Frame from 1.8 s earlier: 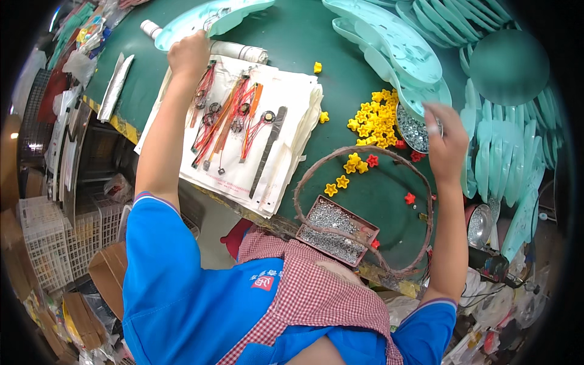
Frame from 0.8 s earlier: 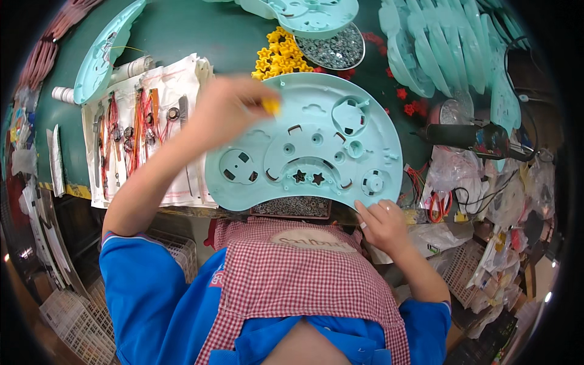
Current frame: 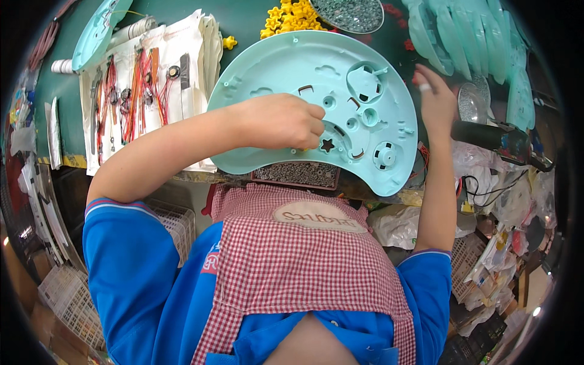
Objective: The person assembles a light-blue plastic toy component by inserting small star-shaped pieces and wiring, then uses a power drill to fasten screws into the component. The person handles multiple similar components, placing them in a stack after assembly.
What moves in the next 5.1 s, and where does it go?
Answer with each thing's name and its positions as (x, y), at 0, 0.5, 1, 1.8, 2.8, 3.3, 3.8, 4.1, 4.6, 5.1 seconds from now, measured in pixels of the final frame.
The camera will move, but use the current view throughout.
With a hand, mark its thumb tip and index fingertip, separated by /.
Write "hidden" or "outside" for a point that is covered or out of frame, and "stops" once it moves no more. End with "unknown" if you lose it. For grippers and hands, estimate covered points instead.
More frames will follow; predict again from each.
black electric screwdriver: (497, 141) (497, 141) (497, 141) (497, 141) (497, 141) (497, 141) (497, 141) (488, 146) (448, 199) (370, 192)
orange circuit strip with wires and speaker: (157, 82) (157, 82) (157, 82) (157, 82) (157, 82) (157, 82) (157, 82) (148, 81) (231, 81) (298, 88)
yellow star button: (305, 146) (309, 145) (313, 130) stops
red star button: (417, 80) (328, 148) (329, 140) (332, 135) stops
left hand: (297, 144)/(301, 140) (305, 142)/(314, 139) (230, 72)/(231, 67) (312, 170)/(317, 162) (309, 124)/(308, 119) (308, 120)/(308, 117) (158, 78)/(158, 73) (139, 61)/(137, 58) (190, 23)/(196, 22) (292, 95)/(297, 94)
right hand: (419, 77)/(418, 64) (338, 150)/(331, 142) (342, 145)/(335, 137) (329, 184)/(327, 179) (343, 134)/(340, 129) (342, 134)/(341, 127) (487, 135)/(495, 128) (481, 147)/(486, 121) (454, 228)/(446, 142) (347, 205)/(370, 128)

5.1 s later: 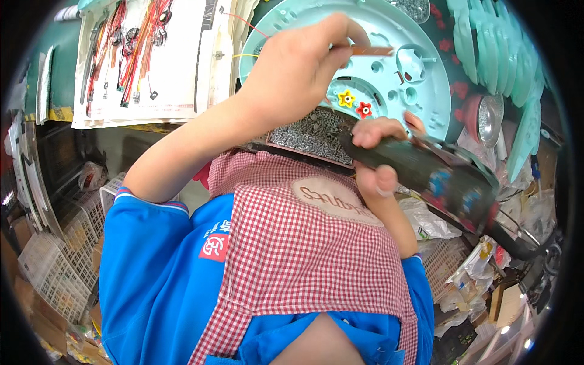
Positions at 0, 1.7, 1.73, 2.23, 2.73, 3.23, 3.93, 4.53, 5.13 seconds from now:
black electric screwdriver: (424, 173) (548, 129) (547, 132) hidden (539, 145) (504, 145) (498, 56) (506, 51) (491, 75)
orange circuit strip with wires and speaker: (351, 51) (356, 93) (355, 95) (341, 86) (358, 108) (359, 111) (357, 108) (360, 110) (355, 109)
left hand: (346, 56)/(350, 56) (354, 115)/(381, 101) (355, 115)/(382, 102) (359, 104)/(379, 86) (365, 110)/(369, 104) (360, 112)/(362, 107) (364, 99)/(368, 92) (358, 105)/(360, 96) (342, 98)/(337, 97)
right hand: (392, 184)/(414, 111) (491, 234)/(513, 117) (490, 237)/(513, 117) (486, 221)/(508, 119) (485, 204)/(499, 124) (449, 170)/(457, 100) (502, 176)/(500, 86) (504, 200)/(511, 99) (454, 160)/(448, 76)

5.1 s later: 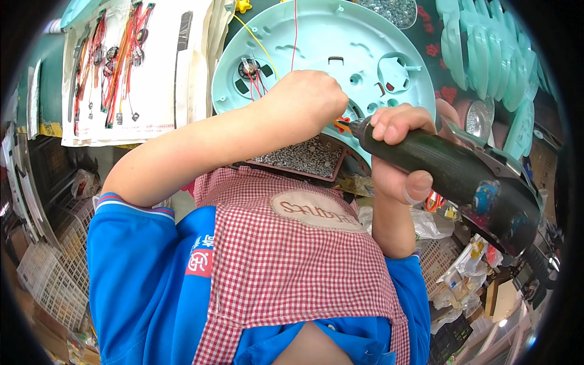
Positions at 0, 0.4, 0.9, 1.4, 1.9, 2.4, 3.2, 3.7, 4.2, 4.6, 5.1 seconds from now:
black electric screwdriver: (449, 169) (455, 132) (469, 157) (464, 159) (424, 138) (495, 57) (505, 143) (488, 183) (489, 184) (491, 187) (488, 179)
orange circuit strip with wires and speaker: (336, 123) (334, 120) (336, 120) (332, 122) (306, 114) (326, 109) (369, 120) (374, 125) (383, 131) (384, 131) (374, 128)
left hand: (322, 112)/(317, 111) (332, 107)/(334, 102) (332, 116)/(338, 106) (325, 123)/(329, 106) (304, 127)/(307, 105) (244, 75)/(244, 67) (384, 109)/(399, 105) (383, 109)/(391, 105) (384, 122)/(395, 110) (385, 123)/(395, 112) (381, 113)/(383, 106)
right hand: (425, 193)/(432, 92) (422, 127)/(437, 61) (484, 221)/(494, 97) (471, 224)/(476, 84) (383, 151)/(391, 46) (484, 32)/(490, 16) (522, 177)/(534, 121) (488, 209)/(504, 145) (488, 225)/(510, 149) (487, 233)/(514, 156) (484, 187)/(495, 124)

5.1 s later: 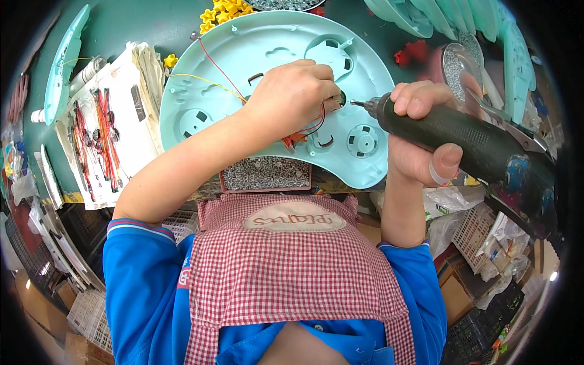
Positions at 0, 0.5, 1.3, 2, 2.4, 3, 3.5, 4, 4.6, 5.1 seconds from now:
black electric screwdriver: (465, 146) (478, 128) (472, 134) (473, 155) (465, 161) (464, 155) (442, 124) (500, 164) (464, 117) (464, 117)
orange circuit strip with wires and speaker: (292, 138) (274, 137) (274, 137) (274, 137) (274, 137) (274, 137) (274, 137) (274, 137) (258, 134) (264, 141)
left hand: (332, 105)/(332, 96) (306, 22)/(322, 13) outside (330, 62)/(330, 52) (327, 109)/(327, 97) (323, 108)/(328, 93) (303, 92)/(320, 85) (237, 96)/(252, 88) (242, 122)/(241, 105) (286, 101)/(290, 95)
right hand: (456, 162)/(458, 63) (484, 155)/(478, 54) (466, 151)/(465, 50) (481, 208)/(494, 84) (474, 234)/(499, 89) (481, 221)/(496, 84) (406, 129)/(410, 31) (511, 168)/(498, 126) (269, 132)/(268, 114) (281, 85)/(274, 68)

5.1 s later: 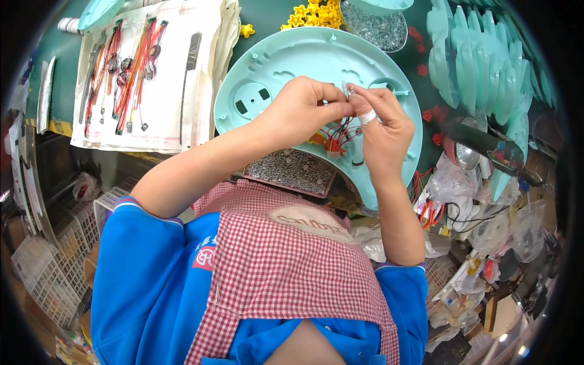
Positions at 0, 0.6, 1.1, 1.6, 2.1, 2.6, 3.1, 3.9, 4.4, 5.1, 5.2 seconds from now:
light-blue plastic toy shell: (324, 102) (324, 102) (324, 102) (324, 102) (324, 102) (324, 102) (324, 102) (325, 103) outside outside outside
light-blue plastic toy shell: (381, 5) (381, 5) (381, 5) (381, 5) (381, 5) (381, 5) (381, 5) (381, 5) outside outside (319, 10)
orange circuit strip with wires and speaker: (330, 141) (326, 138) (324, 137) (325, 139) (326, 140) (335, 146) (338, 144) (323, 142) outside hidden hidden
left hand: (351, 115)/(351, 112) (309, 118)/(308, 101) (307, 148)/(307, 91) (311, 154)/(317, 102) (311, 154)/(317, 102) (326, 161)/(342, 108) (337, 160)/(342, 119) (302, 152)/(310, 106) (133, 48)/(134, 37) outside outside
right hand: (352, 101)/(353, 86) (333, 111)/(323, 101) (332, 109)/(323, 99) (352, 115)/(350, 105) (356, 108)/(347, 93) (390, 122)/(381, 109) (383, 121)/(377, 114) (365, 135)/(359, 125) (449, 60)/(446, 55) (377, 50)/(374, 27) (395, 133)/(386, 120)

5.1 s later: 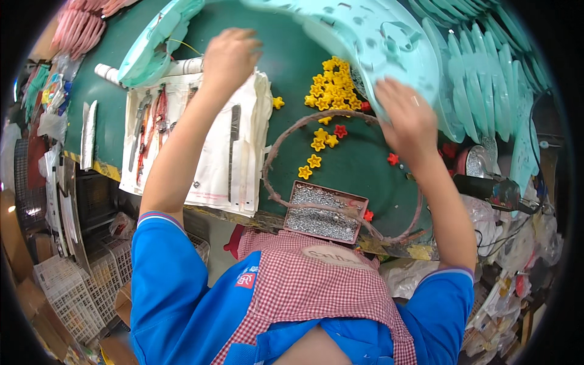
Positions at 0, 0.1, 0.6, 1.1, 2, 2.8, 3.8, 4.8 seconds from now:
light-blue plastic toy shell: (370, 41) (335, 81) (350, 163) stops
yellow star button: hidden hidden (361, 141) (339, 199) (344, 189) stops
red star button: hidden hidden (443, 158) (440, 147) (359, 194) stops
left hand: (257, 54)/(259, 42) (285, 68)/(290, 57) (347, 144)/(355, 136) (335, 195)/(338, 194) (339, 225)/(340, 221) (342, 178)/(343, 179) (285, 169)/(286, 162) (355, 196)/(365, 205)
right hand: (385, 110)/(379, 90) (406, 182)/(398, 172) (440, 178)/(441, 163) (439, 154)/(443, 141) (366, 198)/(363, 192) (352, 239)/(351, 234) (367, 194)/(368, 190) (371, 195)/(363, 188)

